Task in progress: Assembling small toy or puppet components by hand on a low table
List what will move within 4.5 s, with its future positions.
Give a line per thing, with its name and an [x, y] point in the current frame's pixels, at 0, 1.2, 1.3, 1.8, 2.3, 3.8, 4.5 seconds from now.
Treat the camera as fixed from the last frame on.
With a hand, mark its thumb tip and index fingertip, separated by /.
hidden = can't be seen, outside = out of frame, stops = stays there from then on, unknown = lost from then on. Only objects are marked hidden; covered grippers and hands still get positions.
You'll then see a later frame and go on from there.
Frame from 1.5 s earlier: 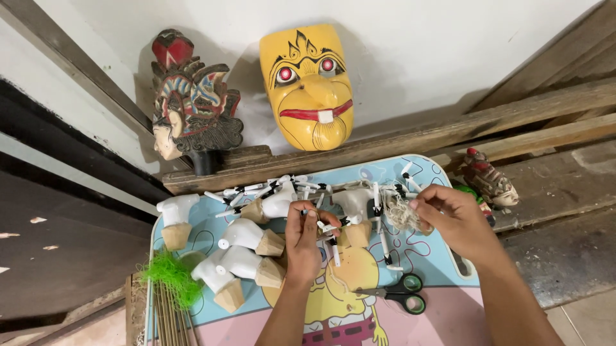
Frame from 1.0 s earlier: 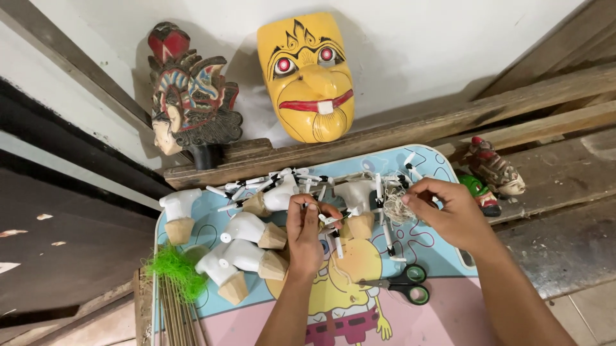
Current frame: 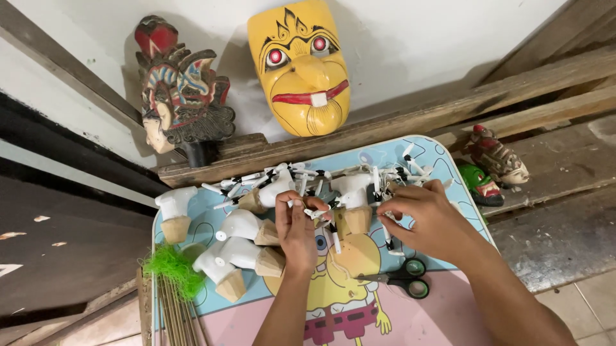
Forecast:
short piece of cream string: [338, 265] hidden hidden [348, 259] [374, 230] [396, 184] [386, 194]
left hand: [296, 203]/[300, 202] [273, 198]/[281, 200] [274, 198]/[281, 200] [274, 199]/[282, 199] [274, 198]/[279, 196] [303, 204]/[308, 204] [311, 200]/[315, 201]
right hand: [383, 217]/[385, 220] [339, 274]/[354, 277] [339, 269]/[346, 266] [354, 268]/[360, 276] [404, 245]/[397, 249] [404, 184]/[401, 176] [393, 191]/[385, 184]

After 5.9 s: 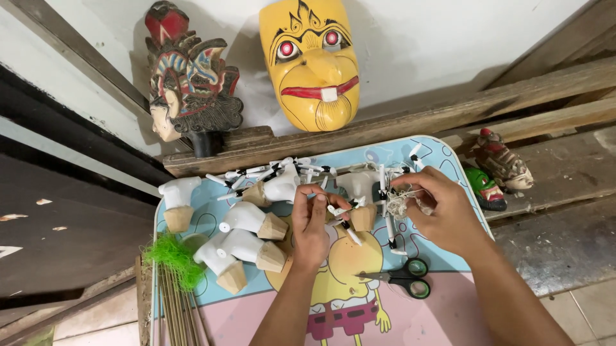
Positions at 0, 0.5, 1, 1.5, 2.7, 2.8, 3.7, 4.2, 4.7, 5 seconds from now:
short piece of cream string: [408, 193] [408, 191] [395, 198] [381, 210] [370, 217] [370, 218] [367, 214] [376, 222] [390, 217] [387, 215]
right hand: [410, 202]/[396, 185] [411, 193]/[410, 188] [393, 199]/[385, 192] [378, 214]/[368, 200] [366, 215]/[365, 210] [368, 215]/[366, 211] [370, 208]/[365, 210] [369, 218]/[368, 198] [385, 215]/[372, 212] [376, 216]/[373, 204]

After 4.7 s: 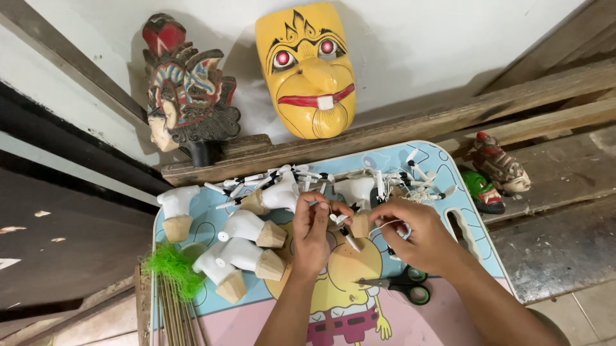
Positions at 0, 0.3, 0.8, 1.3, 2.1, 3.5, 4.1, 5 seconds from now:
short piece of cream string: [387, 224] [384, 222] [379, 217] [382, 228] [376, 224] [372, 220] [370, 219] [367, 225]
right hand: [382, 222]/[369, 220] [374, 223]/[370, 211] [367, 215]/[364, 208] [367, 224]/[366, 218] [362, 218]/[360, 218] [361, 215]/[360, 215] [362, 210]/[361, 214] [358, 214]/[356, 218]

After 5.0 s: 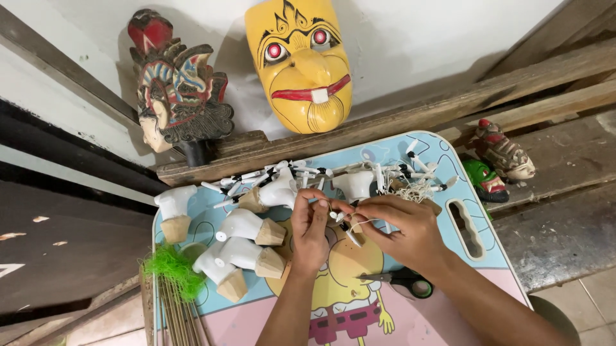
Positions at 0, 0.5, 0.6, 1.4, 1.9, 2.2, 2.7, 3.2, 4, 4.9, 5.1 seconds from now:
short piece of cream string: [366, 221] [367, 222] [367, 221] [368, 219] [364, 221] [359, 222] [356, 222] [354, 224] [354, 216] [358, 222] [375, 215]
right hand: [357, 210]/[355, 214] [359, 212]/[360, 216] [360, 211]/[362, 217] [363, 208]/[358, 208] [358, 210]/[359, 214] [356, 212]/[358, 217] [356, 209]/[358, 216] [355, 210]/[355, 216] [359, 205]/[352, 209] [357, 208]/[351, 204] [376, 204]/[367, 198]

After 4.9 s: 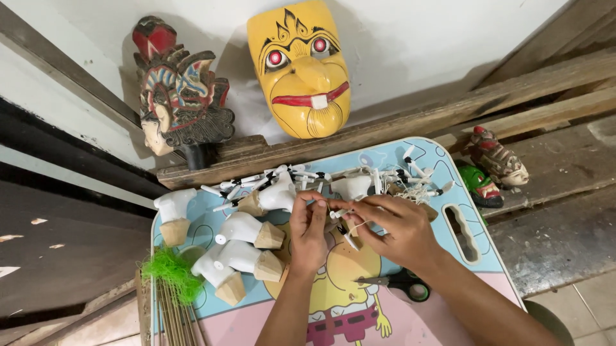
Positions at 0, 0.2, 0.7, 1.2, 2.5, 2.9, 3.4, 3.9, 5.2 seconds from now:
short piece of cream string: [356, 225] [372, 218] [377, 216] hidden hidden hidden hidden hidden hidden
right hand: [354, 211]/[349, 207] [373, 208]/[364, 201] [372, 219]/[362, 210] [391, 217]/[373, 228] [373, 210]/[373, 199] [370, 208]/[368, 202] [370, 206]/[366, 211] [368, 207]/[366, 209] [356, 238]/[345, 216]

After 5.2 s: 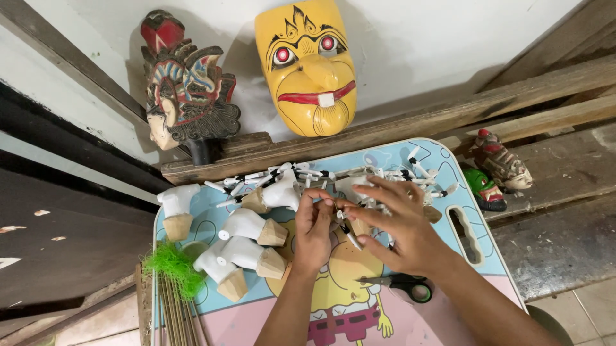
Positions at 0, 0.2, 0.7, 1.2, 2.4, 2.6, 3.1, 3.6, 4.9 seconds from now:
left hand: [328, 197]/[333, 199] [326, 200]/[331, 203] [327, 199]/[332, 202] [325, 200]/[330, 203] [326, 201]/[330, 201] [324, 201]/[328, 201] [321, 200]/[326, 201] [322, 199]/[326, 199] [309, 195]/[313, 194]
right hand: [360, 237]/[350, 215] [353, 243]/[343, 217] [376, 211]/[363, 200] [394, 207]/[378, 177] [411, 190]/[392, 174] [414, 190]/[394, 175] [385, 208]/[380, 201] [394, 201]/[389, 198] [413, 221]/[412, 221]

